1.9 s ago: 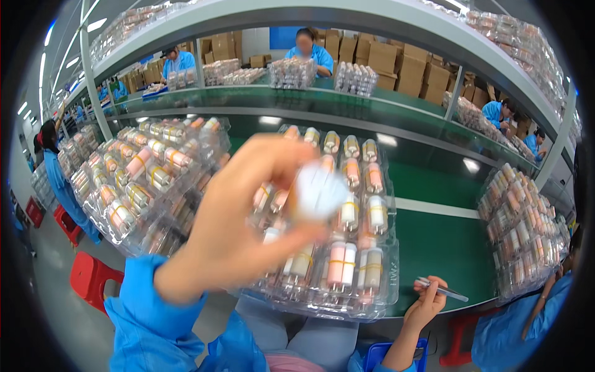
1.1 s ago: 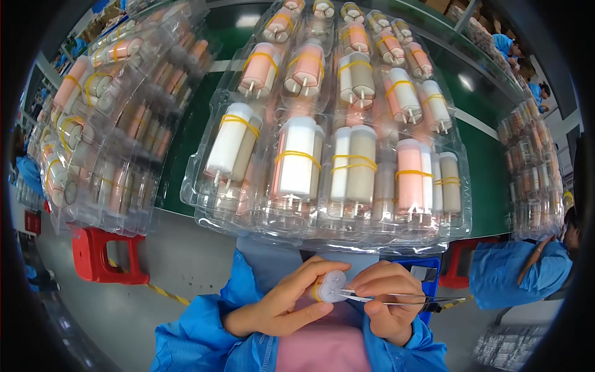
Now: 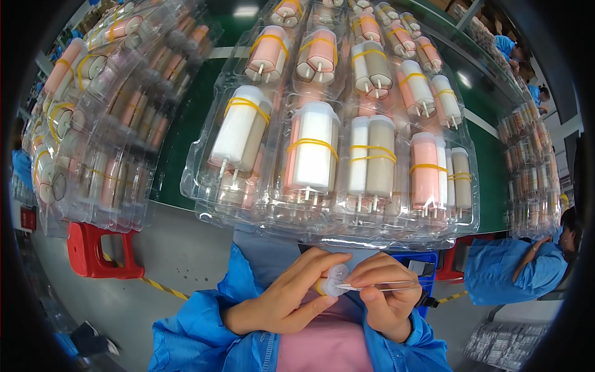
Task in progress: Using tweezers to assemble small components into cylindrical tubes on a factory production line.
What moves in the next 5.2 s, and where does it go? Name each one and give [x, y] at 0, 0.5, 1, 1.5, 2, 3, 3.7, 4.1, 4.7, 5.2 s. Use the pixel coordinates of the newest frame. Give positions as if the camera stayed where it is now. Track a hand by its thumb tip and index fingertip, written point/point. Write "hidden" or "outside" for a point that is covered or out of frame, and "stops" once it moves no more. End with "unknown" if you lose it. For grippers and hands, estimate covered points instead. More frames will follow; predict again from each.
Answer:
rubber-banded tube bundle with translucent cap: [333, 281] [335, 283] [333, 282] [333, 281] [334, 282] [336, 292] [336, 294] [333, 291] [334, 285] [327, 290]
metal tweezers: [389, 285] [399, 281] [395, 290] [402, 278] [398, 285] [401, 283] [405, 282] [402, 290] [409, 282] [395, 285]
left hand: [336, 299]/[348, 254] [336, 302]/[348, 256] [334, 300]/[347, 258] [333, 300]/[345, 254] [334, 302]/[349, 254] [334, 311]/[347, 265] [334, 313]/[347, 267] [331, 308]/[347, 260] [328, 301]/[346, 255] [337, 305]/[344, 259]
right hand: [352, 291]/[356, 278] [358, 287]/[360, 278] [346, 291]/[352, 284] [350, 286]/[354, 277] [355, 290]/[360, 277] [358, 283]/[362, 275] [359, 287]/[363, 280] [350, 288]/[357, 283] [368, 288]/[372, 274] [354, 290]/[355, 278]

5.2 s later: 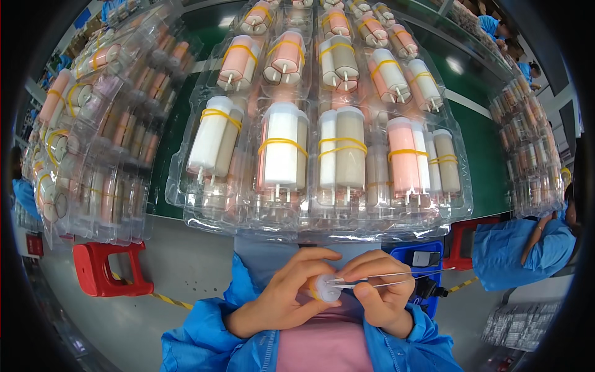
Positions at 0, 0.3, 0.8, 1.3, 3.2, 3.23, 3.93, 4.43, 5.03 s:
rubber-banded tube bundle with translucent cap: [324, 287] [328, 275] [327, 278] [327, 278] [325, 280] [326, 280] [327, 283] [325, 284] [322, 279]
left hand: [336, 303]/[337, 256] [330, 298]/[335, 254] [329, 295]/[334, 254] [329, 295]/[334, 254] [325, 296]/[333, 256] stops
right hand: [348, 286]/[348, 273] [354, 280]/[353, 265] [342, 287]/[344, 275] [340, 284]/[344, 276] [348, 276]/[349, 264] [347, 276]/[349, 264] [345, 278]/[347, 267] [337, 280]/[341, 274] [352, 282]/[358, 268]

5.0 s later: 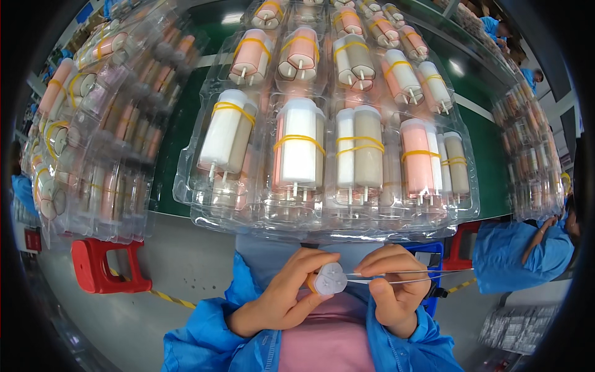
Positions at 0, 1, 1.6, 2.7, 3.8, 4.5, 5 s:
metal tweezers: [405, 276] [392, 283] [391, 285] [392, 292] [395, 277] [399, 272] [400, 280]
right hand: [359, 282]/[365, 267] [352, 289]/[355, 273] [343, 290]/[348, 279] [338, 289]/[343, 283] [353, 280]/[357, 269] [352, 277]/[356, 269] [346, 280]/[350, 274]

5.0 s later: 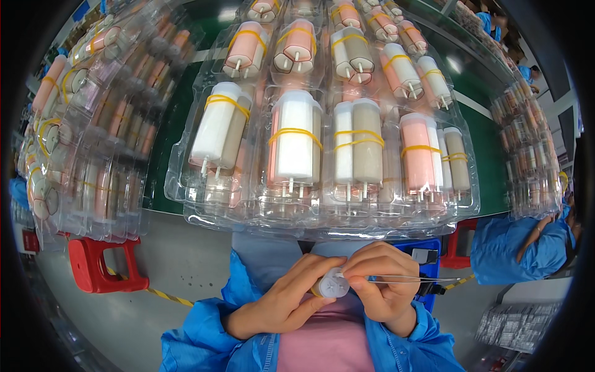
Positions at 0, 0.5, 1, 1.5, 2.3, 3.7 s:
metal tweezers: [400, 279] [429, 272] [418, 276] [412, 276] [412, 271] [428, 282]
left hand: [333, 299]/[343, 256] [331, 295]/[339, 252] [330, 301]/[334, 254] [329, 301]/[334, 256] [331, 296]/[333, 249] [324, 294]/[330, 263]
right hand: [345, 279]/[349, 273] [381, 280]/[386, 260] [382, 285]/[381, 264] [374, 286]/[374, 265] [379, 277]/[374, 262] [405, 296]/[402, 264]

